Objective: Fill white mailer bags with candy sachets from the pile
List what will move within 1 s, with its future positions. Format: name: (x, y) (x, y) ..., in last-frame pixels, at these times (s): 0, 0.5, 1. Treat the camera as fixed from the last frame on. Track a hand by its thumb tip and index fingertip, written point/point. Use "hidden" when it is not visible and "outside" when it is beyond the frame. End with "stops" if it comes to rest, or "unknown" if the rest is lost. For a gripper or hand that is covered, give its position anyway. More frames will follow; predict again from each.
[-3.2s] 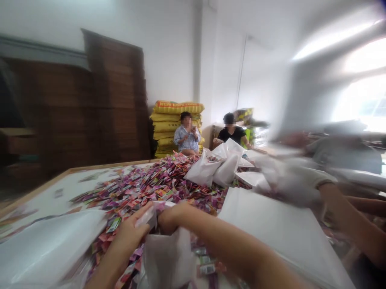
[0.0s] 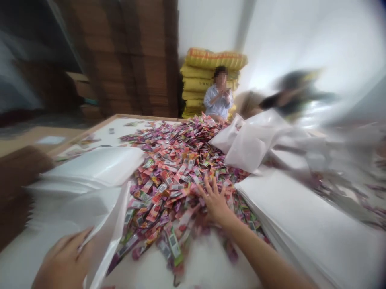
white mailer bag: hidden (117, 235) (153, 234)
handful of candy sachets: hidden (203, 189) (215, 181)
right hand: (208, 218)/(200, 184) (203, 194)/(204, 183) (216, 197)/(217, 190)

